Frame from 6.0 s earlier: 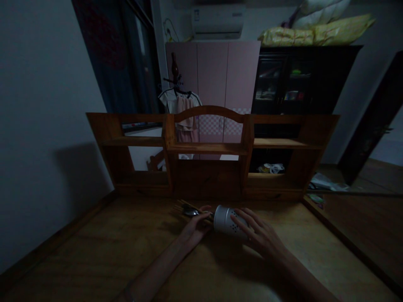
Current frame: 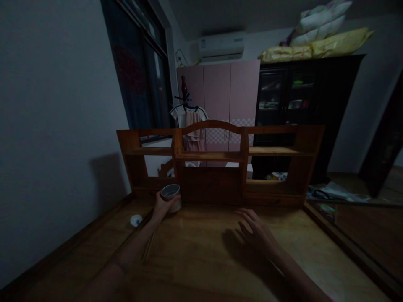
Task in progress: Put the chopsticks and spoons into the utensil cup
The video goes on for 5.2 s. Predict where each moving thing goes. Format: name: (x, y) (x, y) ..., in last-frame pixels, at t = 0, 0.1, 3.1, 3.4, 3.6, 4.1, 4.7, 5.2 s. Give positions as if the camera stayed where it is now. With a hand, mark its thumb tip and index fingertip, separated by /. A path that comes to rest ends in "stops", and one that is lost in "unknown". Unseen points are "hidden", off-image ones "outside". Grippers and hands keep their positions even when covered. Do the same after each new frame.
bunch of chopsticks and spoons: (146, 231) (146, 231) hidden hidden (205, 228) (212, 232) (208, 233) (208, 240)
right hand: (243, 223)/(236, 213) (243, 223)/(235, 215) (241, 226)/(235, 223) (243, 223)/(239, 223) stops

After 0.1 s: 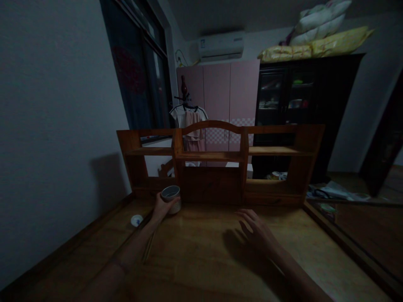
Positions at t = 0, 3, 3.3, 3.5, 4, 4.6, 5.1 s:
bunch of chopsticks and spoons: (146, 231) hidden hidden (205, 228) (212, 232) (208, 232) (208, 240)
right hand: (243, 223)/(235, 214) (241, 225)/(235, 223) (243, 223)/(239, 223) stops

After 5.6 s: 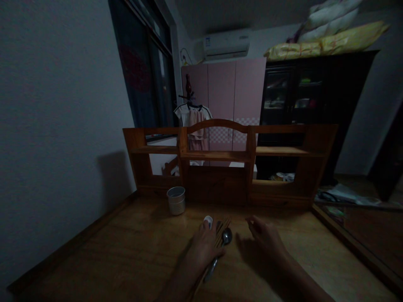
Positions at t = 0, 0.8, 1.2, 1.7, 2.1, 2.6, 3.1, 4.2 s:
perforated metal utensil cup: (176, 200) (176, 199) (179, 196) (243, 217) (253, 220) (253, 212) stops
left hand: (225, 254)/(218, 222) (183, 199)/(162, 188) (187, 199)/(170, 187) (244, 224)/(238, 200) (247, 236)/(238, 201) (203, 207)/(203, 219) (214, 220)/(215, 223) (217, 233)/(216, 228)
right hand: (251, 224)/(247, 223) (251, 224)/(247, 224) (251, 222)/(246, 222) (245, 229)/(255, 203) (246, 230)/(254, 208) (248, 225)/(256, 208) (247, 219)/(267, 198) (230, 245)/(221, 235)

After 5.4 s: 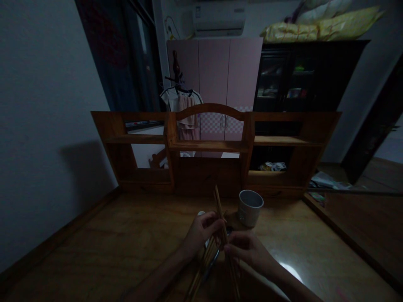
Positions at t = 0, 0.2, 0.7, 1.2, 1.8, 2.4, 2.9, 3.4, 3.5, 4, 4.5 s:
wooden chopstick: (227, 243) (235, 220) (232, 225) (231, 226) (230, 226) (230, 226) (230, 226) (234, 218) (238, 215) (242, 211) (242, 211)
wooden chopstick: (222, 231) (231, 220) (228, 223) (227, 224) (225, 223) (225, 223) (225, 222) (204, 215) (201, 230) (201, 239) (203, 234)
left hand: (225, 221)/(225, 226) (230, 232)/(230, 229) (228, 237)/(230, 235) (230, 240)/(232, 239) (233, 242)/(233, 239) (233, 242)/(232, 243) (233, 241)/(231, 241) (209, 212)/(209, 206) (209, 216)/(209, 208) (208, 234)/(217, 220) unknown
right hand: (225, 248)/(225, 252) (230, 238)/(231, 245) (232, 245)/(231, 252) (230, 251)/(227, 251) (229, 250)/(224, 246) (227, 252)/(226, 250) (227, 251)/(225, 249) (231, 239)/(227, 235) (232, 236)/(229, 225) (237, 227)/(234, 225) (237, 228)/(234, 224)

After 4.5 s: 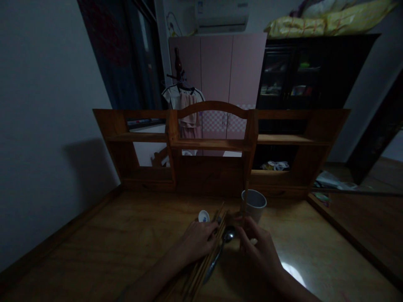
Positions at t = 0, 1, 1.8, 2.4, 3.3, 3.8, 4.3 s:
wooden chopstick: (204, 233) (207, 223) (204, 223) (199, 221) (201, 241) (203, 236) (214, 215)

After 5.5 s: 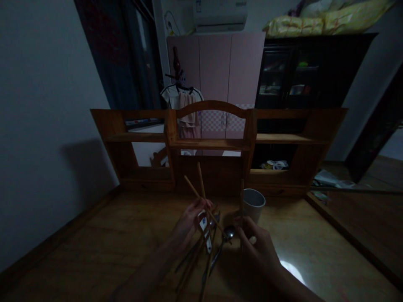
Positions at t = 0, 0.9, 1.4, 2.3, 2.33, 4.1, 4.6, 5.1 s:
wooden chopstick: (241, 213) (234, 220) (235, 220) (233, 220) (233, 220) (243, 279) (232, 261) (222, 262)
pair of wooden chopsticks: (205, 206) (227, 218) (231, 220) (228, 218) (228, 218) (188, 210) (176, 244) (176, 243)
left hand: (205, 200)/(209, 207) (234, 233)/(232, 232) (234, 239)/(234, 230) (235, 241)/(236, 233) (235, 240)/(236, 232) (198, 206)/(196, 204) (183, 244)/(192, 227) unknown
right hand: (239, 228)/(236, 225) (234, 241)/(230, 240) (233, 244)/(224, 231) (240, 234)/(240, 235) (240, 234)/(239, 232) (226, 209)/(233, 219) (214, 233)/(221, 228) (217, 221)/(220, 222)

